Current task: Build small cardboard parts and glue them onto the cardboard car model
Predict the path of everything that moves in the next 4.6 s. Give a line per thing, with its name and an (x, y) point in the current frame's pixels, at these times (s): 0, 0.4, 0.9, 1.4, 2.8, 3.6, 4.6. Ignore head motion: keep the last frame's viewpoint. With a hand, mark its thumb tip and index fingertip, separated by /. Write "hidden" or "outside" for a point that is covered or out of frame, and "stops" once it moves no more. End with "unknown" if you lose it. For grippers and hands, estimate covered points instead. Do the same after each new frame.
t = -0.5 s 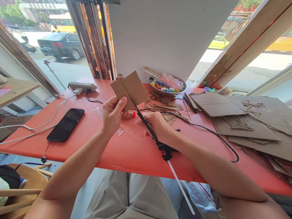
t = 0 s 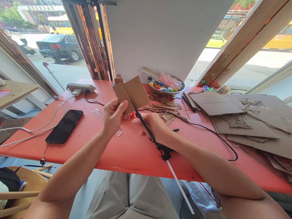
cardboard piece with white label: (132, 94) (132, 96) (132, 95) (134, 96) (137, 100) stops
cardboard strip with pen marks: (123, 97) (124, 98) (123, 98) (125, 99) (128, 102) stops
left hand: (133, 99)/(122, 112) (135, 99)/(121, 112) (134, 100)/(120, 114) (136, 101)/(123, 113) (140, 106)/(125, 117) stops
right hand: (124, 119)/(140, 128) (125, 116)/(140, 128) (123, 118)/(141, 127) (126, 116)/(139, 128) (123, 113)/(143, 130) (126, 113)/(138, 124) (123, 118)/(141, 126)

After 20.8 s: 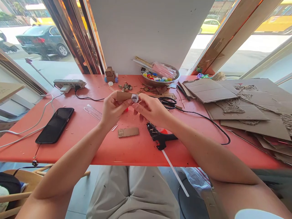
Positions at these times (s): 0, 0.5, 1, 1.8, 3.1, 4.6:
cardboard piece with white label: (127, 97) (134, 106) (136, 108) (137, 107) (137, 108) (135, 106)
left hand: (136, 100)/(127, 100) (144, 106)/(131, 104) (142, 105)/(130, 105) (141, 105)/(134, 106) (137, 98)/(136, 109) (140, 108)/(135, 116)
right hand: (125, 105)/(135, 107) (135, 105)/(140, 107) (130, 102)/(141, 104) (130, 103)/(142, 103) (136, 104)/(135, 104) (137, 104)/(135, 111)

